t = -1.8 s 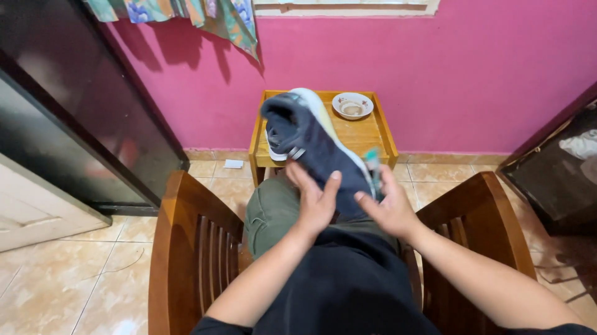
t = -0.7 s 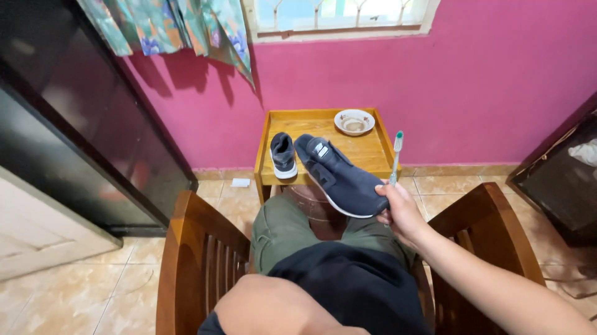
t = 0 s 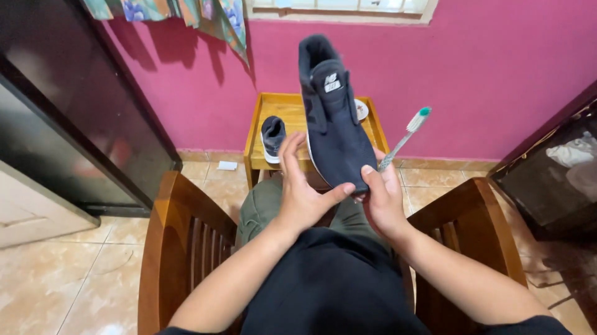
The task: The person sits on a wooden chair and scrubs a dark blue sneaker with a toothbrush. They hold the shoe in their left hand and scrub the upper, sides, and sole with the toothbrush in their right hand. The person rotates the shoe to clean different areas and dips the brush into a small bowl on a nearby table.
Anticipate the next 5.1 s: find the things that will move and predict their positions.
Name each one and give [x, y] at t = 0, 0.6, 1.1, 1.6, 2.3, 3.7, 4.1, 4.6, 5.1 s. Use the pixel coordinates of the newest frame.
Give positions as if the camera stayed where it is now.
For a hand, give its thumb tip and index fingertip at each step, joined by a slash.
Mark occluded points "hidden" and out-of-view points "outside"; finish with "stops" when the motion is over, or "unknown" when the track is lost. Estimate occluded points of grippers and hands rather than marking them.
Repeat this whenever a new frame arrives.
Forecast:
dark blue sneaker: [336, 121] [319, 129] [327, 139] [311, 138] [306, 153] [300, 147] [291, 152] [299, 154] [301, 154]
green and white toothbrush: [398, 146] [353, 205] [384, 172] [385, 163] [341, 161] [324, 172] [333, 182] [322, 198] [344, 167]
left hand: [353, 192]/[303, 136] [335, 228]/[299, 161] [243, 175]/[260, 161] [221, 180]/[232, 149] [320, 184]/[246, 156] [330, 191]/[248, 168] [333, 198]/[261, 160] [334, 194]/[263, 171] [307, 187]/[281, 188]
right hand: [365, 165]/[366, 148] [338, 208]/[351, 176] [376, 176]/[375, 150] [357, 164]/[377, 128] [351, 167]/[354, 160] [336, 177]/[337, 170] [345, 188]/[346, 180] [333, 209]/[334, 203] [358, 183]/[358, 176]

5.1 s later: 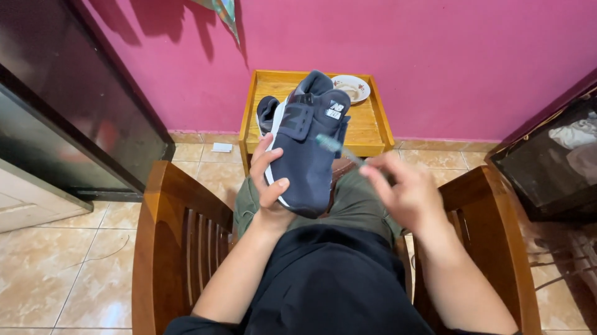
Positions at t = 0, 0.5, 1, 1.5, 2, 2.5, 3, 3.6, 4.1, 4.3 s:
dark blue sneaker: [306, 144] [324, 115] [294, 63] [307, 91] [302, 104] [303, 141] [294, 139] [292, 152] [296, 139] [298, 104]
green and white toothbrush: [351, 156] [362, 145] [380, 78] [359, 85] [355, 81] [350, 72] [374, 51] [364, 78] [371, 61] [384, 50]
left hand: [312, 181]/[284, 184] [316, 150]/[294, 145] [312, 89]/[258, 53] [309, 103]/[263, 59] [282, 97]/[261, 82] [276, 134]/[265, 124] [272, 130]/[261, 118] [263, 147]/[257, 136] [263, 128]/[269, 115] [275, 89]/[290, 71]
right hand: [366, 174]/[366, 166] [381, 160]/[377, 148] [384, 100]/[382, 89] [363, 98]/[363, 91] [358, 90]/[358, 87] [356, 82]/[352, 81] [376, 66]/[377, 58] [371, 89]/[368, 87] [374, 76]/[373, 76] [383, 67]/[382, 61]

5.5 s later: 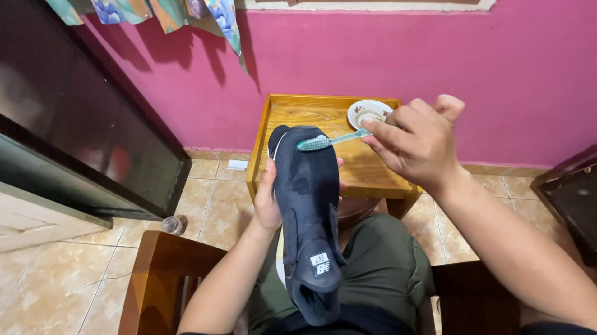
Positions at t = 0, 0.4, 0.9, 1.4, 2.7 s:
dark blue sneaker: [309, 221] [312, 233] [317, 272] [307, 320] [297, 322]
green and white toothbrush: [341, 139] [342, 193] [336, 230] [332, 280] [340, 274]
left hand: [274, 164]/[299, 144] [273, 170]/[302, 154] [274, 203]/[315, 185] [267, 251]/[313, 214] [251, 250]/[312, 236]
right hand: [365, 137]/[368, 128] [362, 186]/[371, 178] [368, 233]/[369, 219] [363, 283]/[361, 268] [372, 274]/[376, 253]

